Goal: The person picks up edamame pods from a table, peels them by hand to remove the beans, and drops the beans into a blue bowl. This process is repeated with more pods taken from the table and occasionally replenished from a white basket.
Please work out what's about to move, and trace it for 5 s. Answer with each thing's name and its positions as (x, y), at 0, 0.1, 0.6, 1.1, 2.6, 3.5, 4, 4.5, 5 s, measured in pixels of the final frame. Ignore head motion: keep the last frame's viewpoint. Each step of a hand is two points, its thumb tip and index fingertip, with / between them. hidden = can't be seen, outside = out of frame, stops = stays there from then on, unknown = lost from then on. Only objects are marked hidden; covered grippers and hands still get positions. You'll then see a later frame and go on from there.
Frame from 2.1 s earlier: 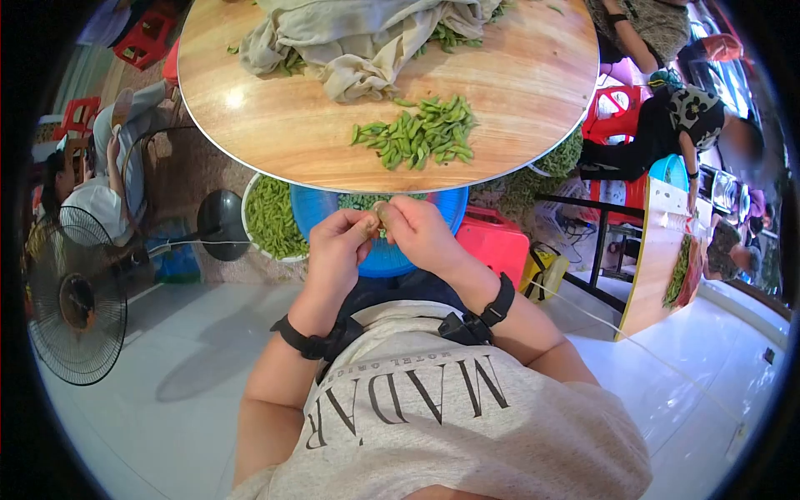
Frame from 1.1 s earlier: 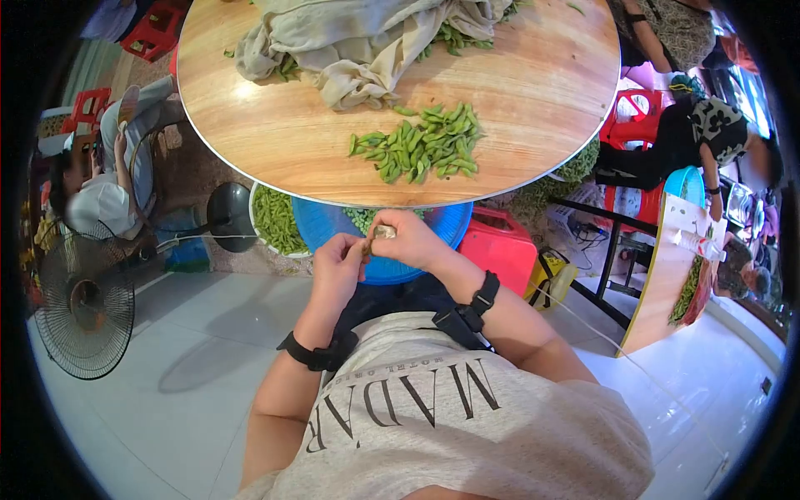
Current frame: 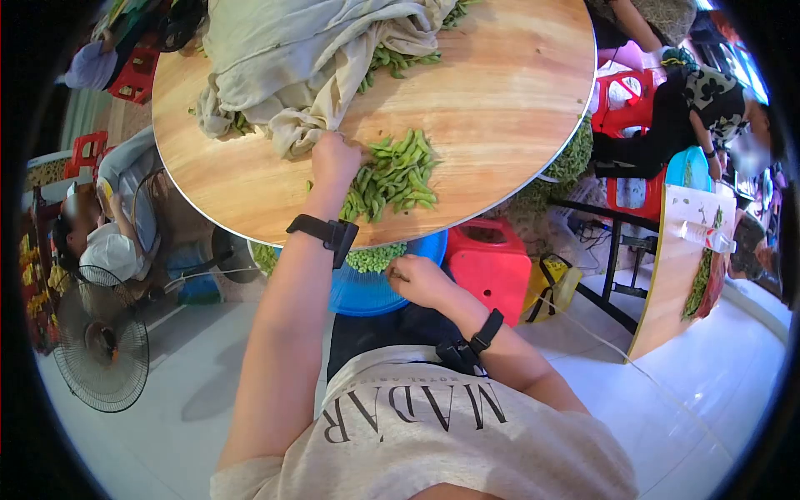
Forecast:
green edamame pod: (354, 144) (342, 142) (328, 265) (308, 302) (326, 308) hidden hidden hidden hidden
green edamame pod: hidden hidden hidden hidden hidden (429, 145) (398, 198) (327, 276) (303, 306)
left hand: (356, 141)/(341, 136) (352, 149)/(339, 148) (330, 278)/(326, 270) (313, 310)/(300, 302) (322, 305)/(323, 315) (329, 277)/(326, 263) (375, 222)/(380, 212) (329, 298)/(325, 285) (299, 327)/(298, 319)
right hand: (393, 280)/(394, 275) (392, 278)/(395, 273) (335, 248)/(339, 275) (312, 299)/(315, 304) (330, 308)/(331, 293) (425, 152)/(436, 145) (406, 203)/(411, 193) (344, 262)/(346, 284) (305, 294)/(318, 312)

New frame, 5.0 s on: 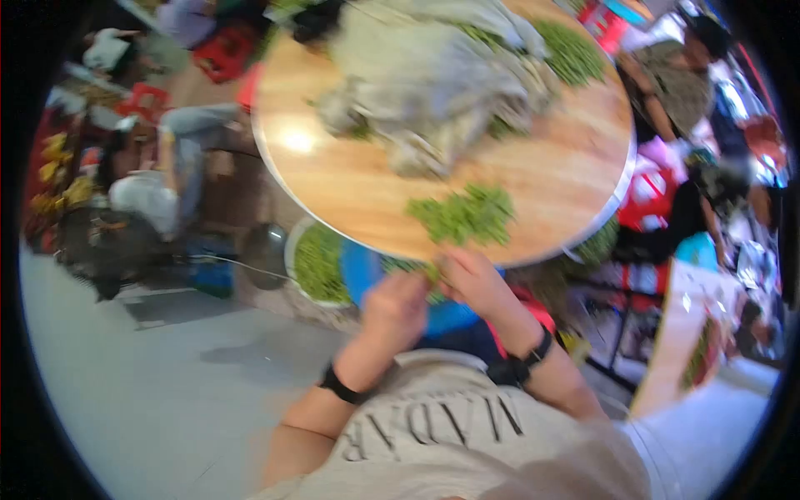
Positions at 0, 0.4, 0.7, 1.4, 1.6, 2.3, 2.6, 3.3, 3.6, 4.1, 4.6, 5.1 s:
green edamame pod: (432, 271) (420, 277) (409, 296) (406, 311) (406, 307) (406, 301) (403, 301) (403, 297) (401, 301) hidden hidden hidden
green edamame pod: hidden hidden hidden hidden hidden hidden hidden hidden hidden hidden (507, 193) (472, 217)
left hand: (420, 290)/(426, 280) (406, 278)/(415, 279) (397, 288)/(406, 293) (407, 313)/(410, 321) (407, 312)/(409, 317) (402, 298)/(403, 307) (402, 297)/(402, 305) (401, 287)/(403, 292) (396, 297)/(396, 302) (304, 276)/(297, 273) (405, 252)/(403, 246) (475, 228)/(474, 225)
right hand: (441, 260)/(441, 280) (425, 265)/(425, 277) (420, 291)/(425, 297) (410, 312)/(414, 307) (410, 308)/(413, 302) (411, 298)/(410, 293) (407, 301)/(408, 295) (405, 288)/(408, 289) (402, 294)/(404, 293) (452, 281)/(454, 274) (506, 197)/(513, 198) (481, 217)/(475, 221)

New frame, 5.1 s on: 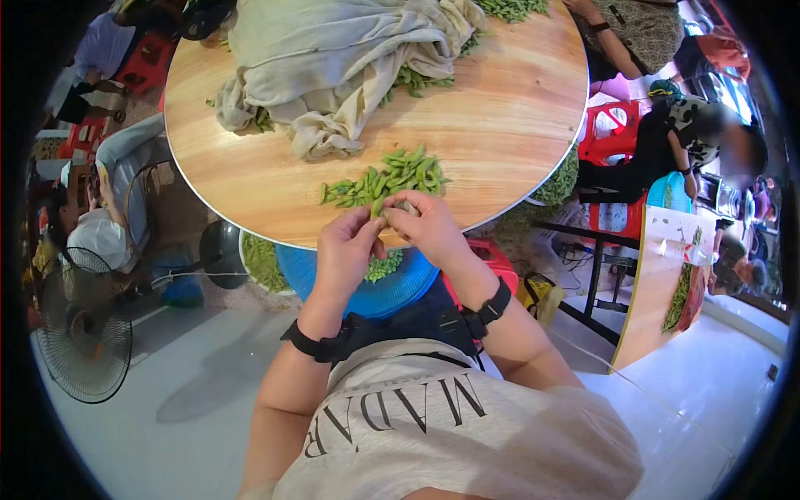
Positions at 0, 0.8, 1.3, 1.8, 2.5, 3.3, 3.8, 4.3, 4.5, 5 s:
green edamame pod: (378, 207) (326, 272) (317, 282) (320, 282) (329, 292) (335, 307) hidden hidden hidden hidden
green edamame pod: hidden hidden hidden hidden hidden hidden hidden (445, 195) (443, 192) (357, 242)
left hand: (381, 222)/(384, 215) (338, 288)/(321, 284) (325, 297)/(310, 289) (318, 289)/(321, 291) (323, 298)/(330, 302) (330, 309)/(335, 311) (255, 281)/(248, 277) (347, 252)/(343, 240) (381, 240)/(378, 227) (361, 258)/(360, 246)
right hand: (388, 207)/(384, 209) (323, 257)/(343, 283) (316, 273)/(330, 292) (320, 277)/(327, 279) (329, 301)/(335, 291) (340, 303)/(341, 300) (405, 254)/(407, 248) (447, 204)/(452, 195) (442, 199)/(443, 196) (400, 235)/(387, 239)

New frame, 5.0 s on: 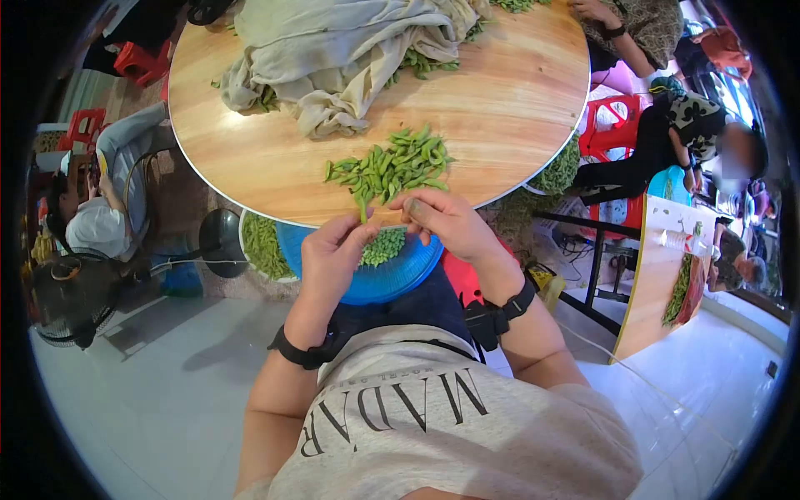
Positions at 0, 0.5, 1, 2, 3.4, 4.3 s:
green edamame pod: (364, 212) (341, 248) (326, 263) (342, 274) hidden hidden
green edamame pod: hidden hidden hidden hidden (420, 198) (347, 249)
left hand: (368, 228)/(367, 217) (343, 265)/(339, 244) (313, 256)/(326, 265) (337, 277)/(342, 277) (370, 218)/(374, 214) (346, 265)/(340, 254)
right hand: (409, 202)/(395, 209) (344, 234)/(357, 255) (329, 252)/(337, 262) (348, 274)/(349, 265) (430, 204)/(430, 193) (355, 235)/(358, 259)

